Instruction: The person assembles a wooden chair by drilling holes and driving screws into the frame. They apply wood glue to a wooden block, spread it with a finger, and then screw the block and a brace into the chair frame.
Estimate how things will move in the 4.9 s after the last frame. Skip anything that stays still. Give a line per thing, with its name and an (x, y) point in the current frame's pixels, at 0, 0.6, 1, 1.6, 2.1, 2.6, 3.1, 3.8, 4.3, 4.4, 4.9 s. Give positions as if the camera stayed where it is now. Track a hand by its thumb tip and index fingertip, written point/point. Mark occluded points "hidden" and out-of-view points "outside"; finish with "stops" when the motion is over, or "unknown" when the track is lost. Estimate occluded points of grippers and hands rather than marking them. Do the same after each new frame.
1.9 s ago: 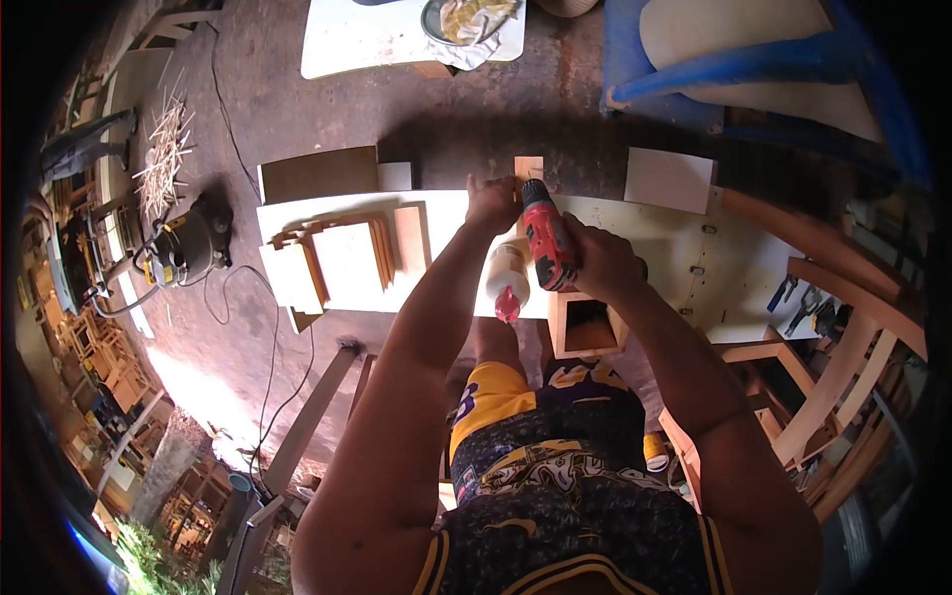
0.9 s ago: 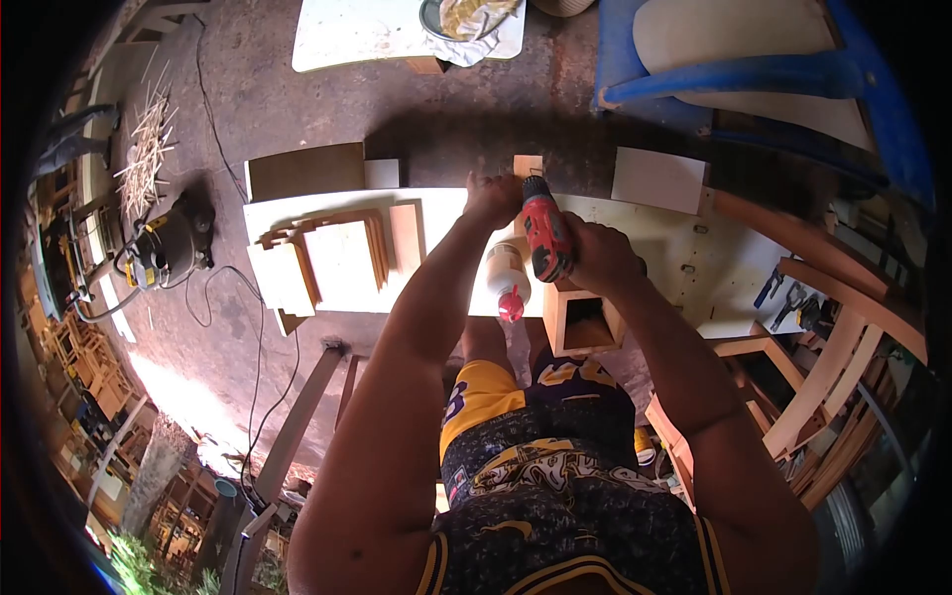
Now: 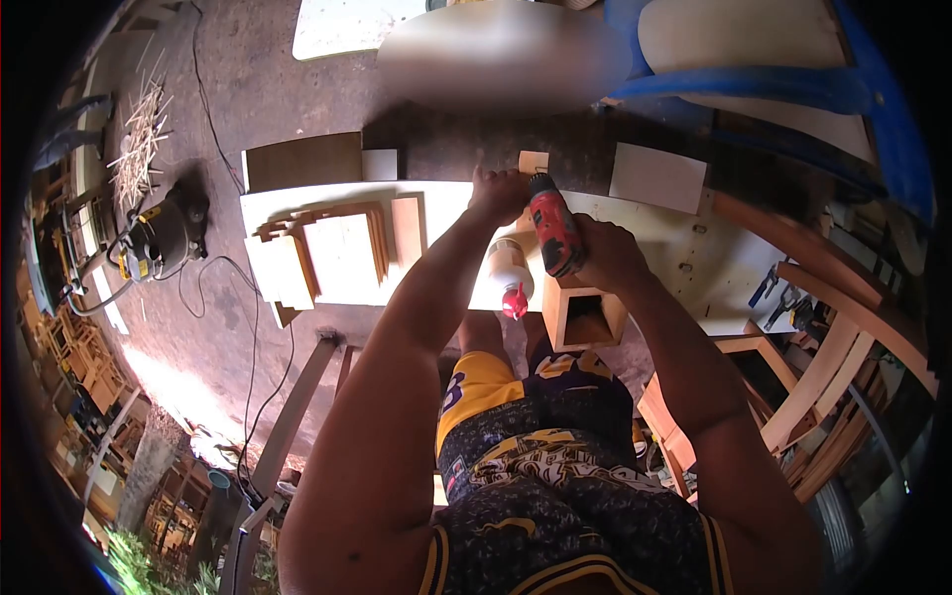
red cordless drill: (556, 231) (556, 230) (553, 245) (548, 244) (546, 245) (546, 243) (545, 240) (538, 229) (538, 236) (538, 240) (656, 254)
small wooden brace block: (531, 171) (532, 171) (533, 182) (534, 178) (534, 178) (534, 176) (534, 176) (531, 172) (534, 173) (533, 174) (532, 199)
left hand: (522, 198)/(517, 181) (520, 197)/(514, 178) (521, 198)/(512, 170) (519, 205)/(510, 180) (517, 204)/(511, 181) (521, 209)/(514, 183) (517, 208)/(512, 181) (512, 215)/(511, 179) (514, 213)/(512, 182) (516, 211)/(512, 183) (534, 212)/(521, 182)
right hand: (563, 267)/(574, 232) (563, 260)/(576, 235) (563, 272)/(575, 247) (558, 272)/(574, 248) (558, 266)/(573, 248) (560, 264)/(574, 246) (558, 265)/(574, 243) (565, 238)/(559, 189) (566, 244)/(554, 194) (569, 249)/(557, 198) (663, 271)/(676, 230)

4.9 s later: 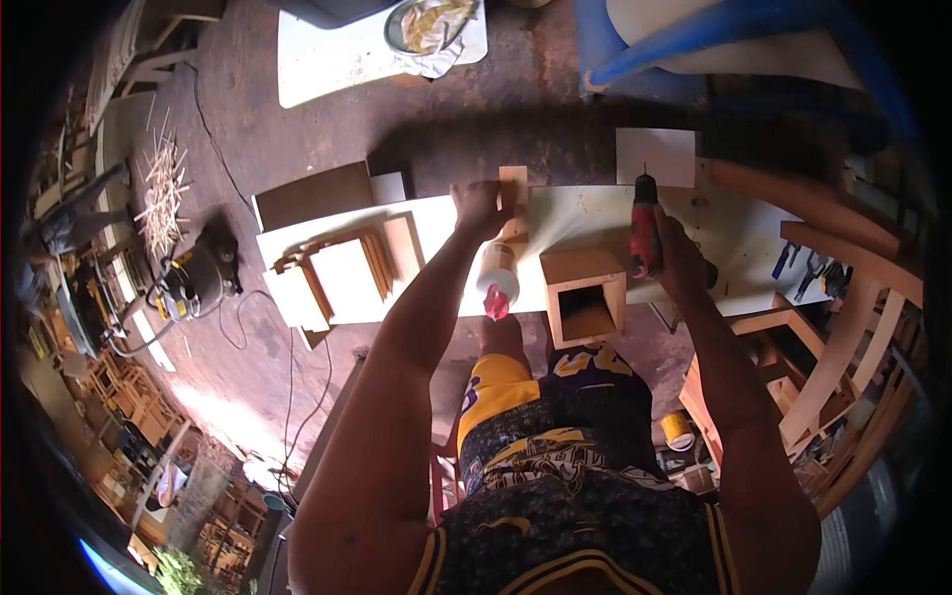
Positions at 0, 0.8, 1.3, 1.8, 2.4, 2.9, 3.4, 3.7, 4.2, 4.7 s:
red cordless drill: (647, 235) (652, 259) stops
small wooden brace block: (513, 201) (465, 188) (471, 383) (752, 520) (819, 486) (862, 416) (862, 389) (857, 388) stops
left hand: (516, 213)/(501, 186) (461, 189)/(453, 174) (460, 394)/(459, 376) (748, 518)/(751, 509) (849, 462)/(862, 459) (850, 439)/(858, 422) (849, 415)/(843, 408) (845, 409)/(840, 399) stops
right hand: (656, 252)/(658, 206) (653, 297)/(632, 284) (656, 416)/(654, 389) (729, 528)/(768, 527) (805, 491)/(839, 482) (864, 412)/(877, 384) (862, 396)/(846, 386) (867, 392)/(849, 377) (873, 387)/(850, 362) (873, 382)/(851, 356)

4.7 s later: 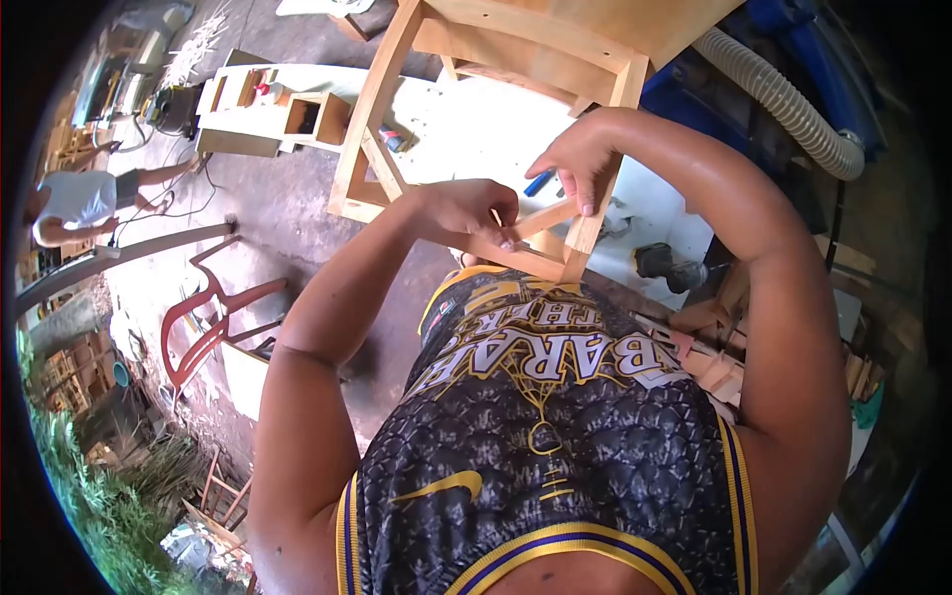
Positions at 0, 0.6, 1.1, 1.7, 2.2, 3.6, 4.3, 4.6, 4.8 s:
small wooden brace block: (543, 220) (549, 222) (556, 218) (558, 220) (544, 230) (547, 222) (562, 217) (559, 217) (569, 213)
left hand: (507, 250)/(504, 228) (517, 254)/(506, 233) (516, 254)/(506, 231) (512, 255)/(506, 233) (595, 209)/(589, 202) (512, 252)/(500, 235) (573, 257)/(545, 219) (539, 279)/(555, 210) (543, 293)/(556, 206)
right hand: (598, 221)/(534, 174) (600, 221)/(536, 180) (613, 196)/(564, 171) (612, 221)/(569, 180) (613, 221)/(568, 178) (586, 199)/(599, 177) (589, 200)/(604, 179) (586, 200)/(602, 178) (586, 199)/(598, 173)

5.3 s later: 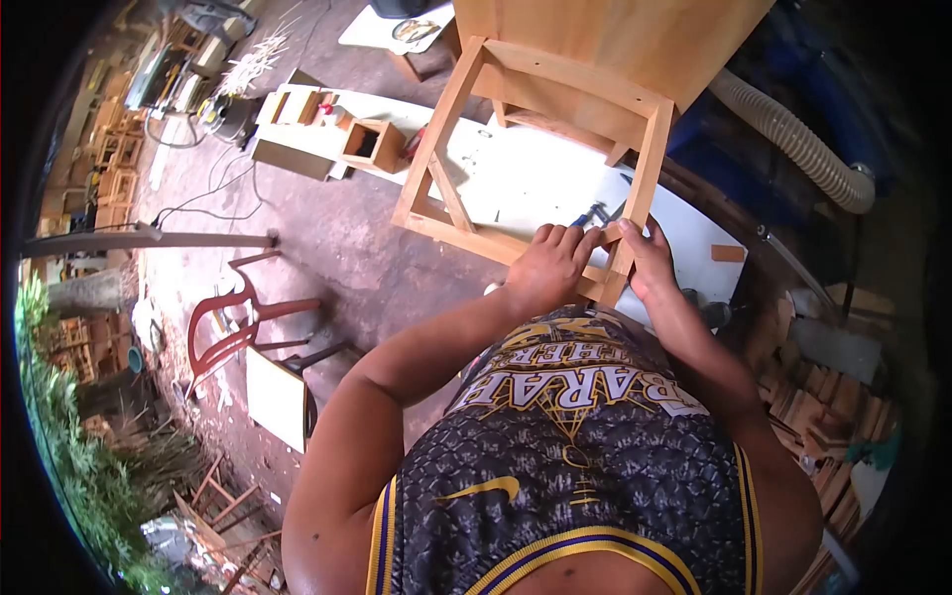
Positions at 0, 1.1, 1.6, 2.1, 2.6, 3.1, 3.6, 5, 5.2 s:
small wooden brace block: (607, 235) hidden hidden hidden hidden (581, 218) (583, 224) (573, 233) (574, 229)
left hand: (583, 299)/(597, 231) (551, 251)/(580, 222) (490, 291)/(519, 268) (462, 316)/(490, 298) (516, 278)/(549, 250) (536, 261)/(582, 218) (542, 271)/(575, 226) (555, 202)/(546, 215) (545, 199)/(539, 209)
right hand: (621, 223)/(630, 208) (365, 127)/(353, 109) (362, 151)/(360, 150) (358, 143)/(364, 145) (350, 132)/(349, 134) (564, 149)/(559, 140) (587, 207)/(572, 197) (691, 326)/(713, 331) (679, 309)/(701, 312)

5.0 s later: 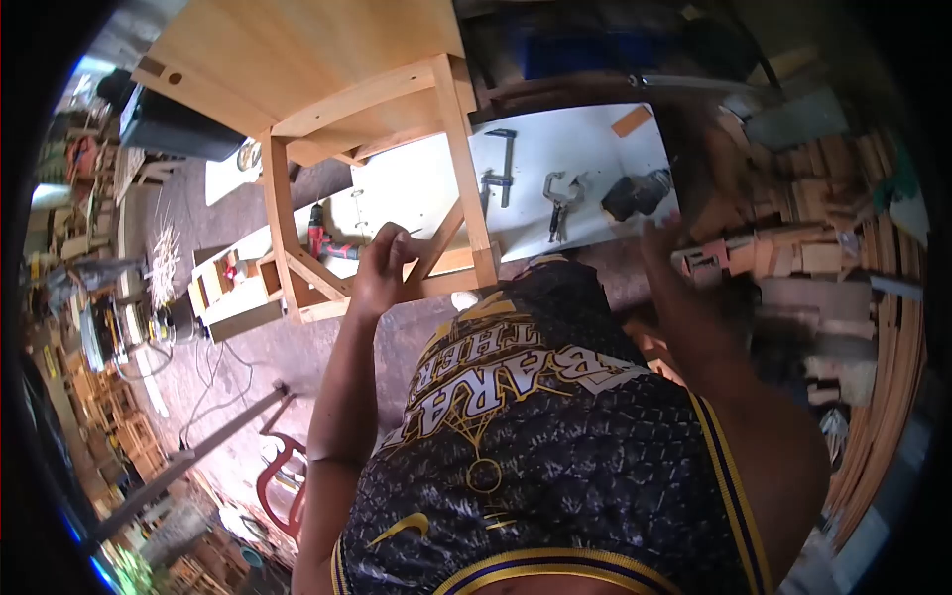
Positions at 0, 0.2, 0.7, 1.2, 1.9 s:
grey and black impact driver: (637, 195) (637, 194) (646, 190) (590, 138) (530, 130)
small dark screw: hidden hidden (413, 222) (414, 217) (363, 197)
left hand: (402, 234)/(409, 246) (397, 236)/(403, 244) (403, 230)/(410, 238) (407, 221)/(414, 234) (364, 204)/(372, 196)
right hand: (639, 215)/(662, 203) (619, 208)/(642, 193) (641, 203)/(639, 186) (584, 163)/(572, 158) (532, 154)/(515, 151)

